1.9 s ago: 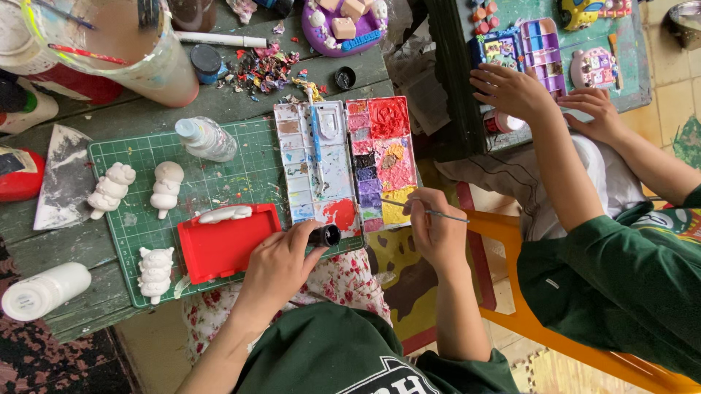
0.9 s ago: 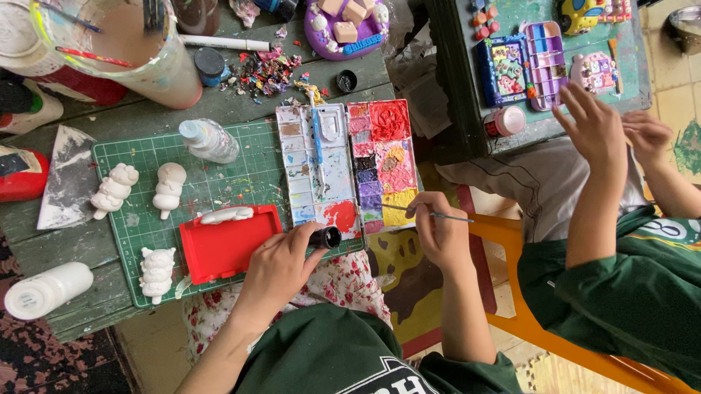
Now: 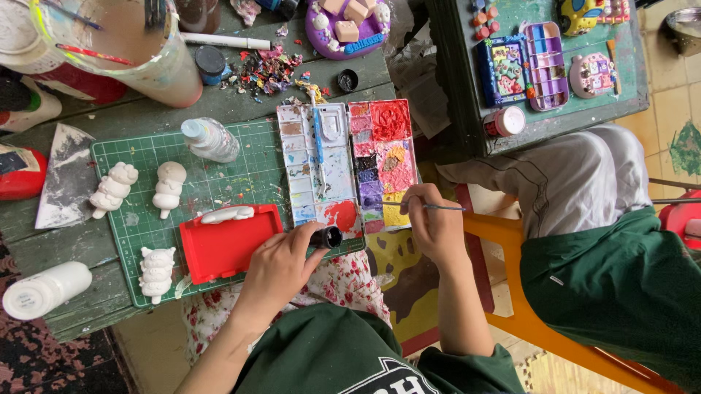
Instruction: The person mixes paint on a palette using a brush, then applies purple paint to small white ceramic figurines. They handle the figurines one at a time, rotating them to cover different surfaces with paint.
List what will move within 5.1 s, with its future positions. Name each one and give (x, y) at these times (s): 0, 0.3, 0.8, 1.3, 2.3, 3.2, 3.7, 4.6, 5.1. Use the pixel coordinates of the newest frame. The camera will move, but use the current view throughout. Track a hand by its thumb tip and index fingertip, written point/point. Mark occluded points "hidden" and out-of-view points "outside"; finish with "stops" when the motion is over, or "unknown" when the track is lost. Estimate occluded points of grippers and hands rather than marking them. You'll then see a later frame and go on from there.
small black paint jar: (329, 236) (329, 236) (327, 237) (329, 235) (326, 233) (325, 235) (326, 235) (328, 235) (333, 251)
thin blue-handled paintbrush: (421, 206) (420, 206) (431, 216) (429, 225) (431, 223) (426, 209) (431, 211) (443, 218) (423, 278)
right hand: (413, 197)/(407, 195) (414, 200)/(409, 197) (429, 211)/(434, 196) (424, 219)/(424, 210) (431, 217)/(432, 207) (440, 204)/(441, 197) (439, 208)/(440, 201) (445, 216)/(447, 209) (416, 274)/(419, 282)

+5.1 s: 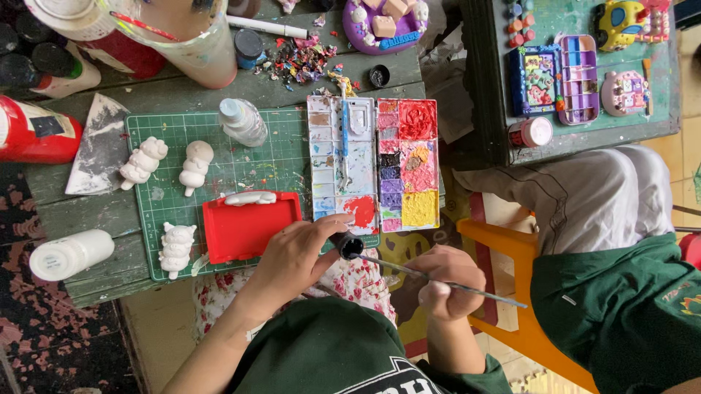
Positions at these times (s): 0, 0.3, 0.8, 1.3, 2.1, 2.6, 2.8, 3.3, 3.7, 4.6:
small black paint jar: (348, 245) (344, 247) (346, 244) (345, 239) (338, 229) stops
thin blue-handled paintbrush: (438, 280) (391, 288) (400, 272) (415, 260) (452, 213) (445, 213) (452, 213) (446, 213) (446, 210) (441, 214)
left hand: (341, 254)/(342, 225) (336, 258)/(344, 218) (336, 253)/(338, 225) (336, 250)/(338, 222) (334, 240)/(331, 206) (331, 241)/(331, 205) (331, 241)/(331, 206) (329, 240)/(328, 205) (329, 239)/(328, 208) (330, 240)/(326, 211)
right hand: (432, 276)/(433, 284) (361, 277)/(378, 270) (377, 258)/(385, 254) (408, 251)/(411, 251) (466, 209)/(459, 206) (452, 212)/(451, 208) (452, 211)/(451, 207) (449, 208)/(447, 204) (446, 206)/(444, 201) (432, 209)/(429, 205)

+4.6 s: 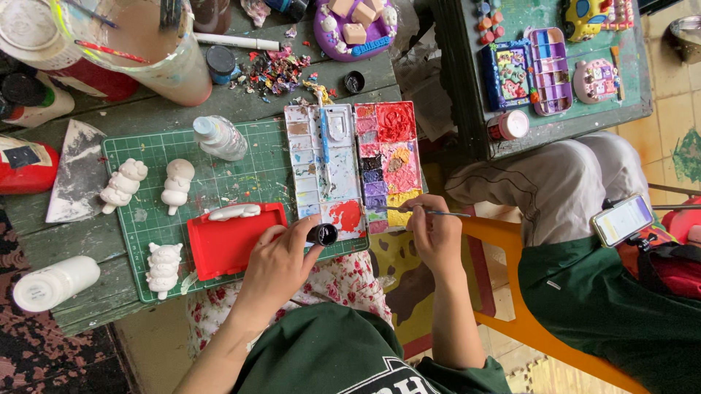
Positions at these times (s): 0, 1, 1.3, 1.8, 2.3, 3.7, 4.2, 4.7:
thin blue-handled paintbrush: (427, 211) (417, 206) (411, 210) (430, 203) (431, 202) (429, 197) (435, 204) (434, 198)
right hand: (419, 207)/(415, 203) (414, 201)/(412, 196) (406, 207)/(402, 202) (426, 198)/(422, 193) (431, 197)/(427, 190) (421, 190)/(419, 188) (437, 197)/(432, 194) (429, 193)/(425, 189)

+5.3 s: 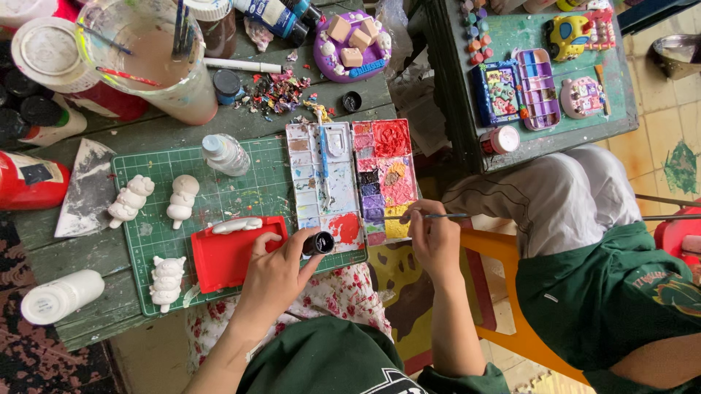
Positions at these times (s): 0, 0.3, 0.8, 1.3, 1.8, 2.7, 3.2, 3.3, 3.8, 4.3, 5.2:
thin blue-handled paintbrush: (419, 217) (432, 216) (423, 220) (428, 218) (435, 231) (434, 239) (436, 224) (437, 223) (440, 235) (437, 226) (443, 235)
right hand: (417, 212)/(415, 209) (430, 210)/(428, 207) (416, 216)/(415, 212) (428, 211)/(424, 208) (437, 228)/(435, 220) (437, 243)/(435, 239) (444, 222)/(438, 221) (443, 221)/(437, 221) (449, 234)/(445, 232) (445, 223)/(440, 223) (445, 234)/(445, 228)

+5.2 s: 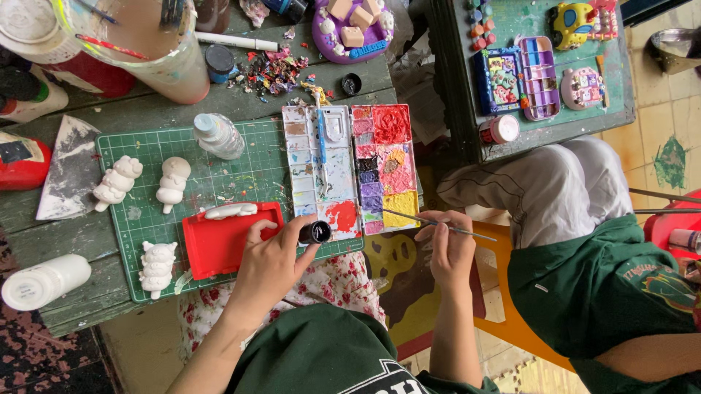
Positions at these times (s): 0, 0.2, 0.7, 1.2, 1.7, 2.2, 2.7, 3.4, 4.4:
thin blue-handled paintbrush: (440, 224) (448, 232) (365, 277) (350, 274) (369, 257) (402, 239) (405, 239) (439, 234) (431, 234)
left hand: (315, 243)/(309, 217) (315, 249)/(309, 217) (314, 257)/(310, 216) stops
right hand: (442, 223)/(442, 217) (461, 233)/(459, 228) (347, 269)/(357, 264) (331, 267)/(338, 260) (357, 252)/(361, 250) (422, 231)/(412, 234) (426, 230)/(414, 232) (445, 233)/(445, 227) (433, 230)/(431, 225)

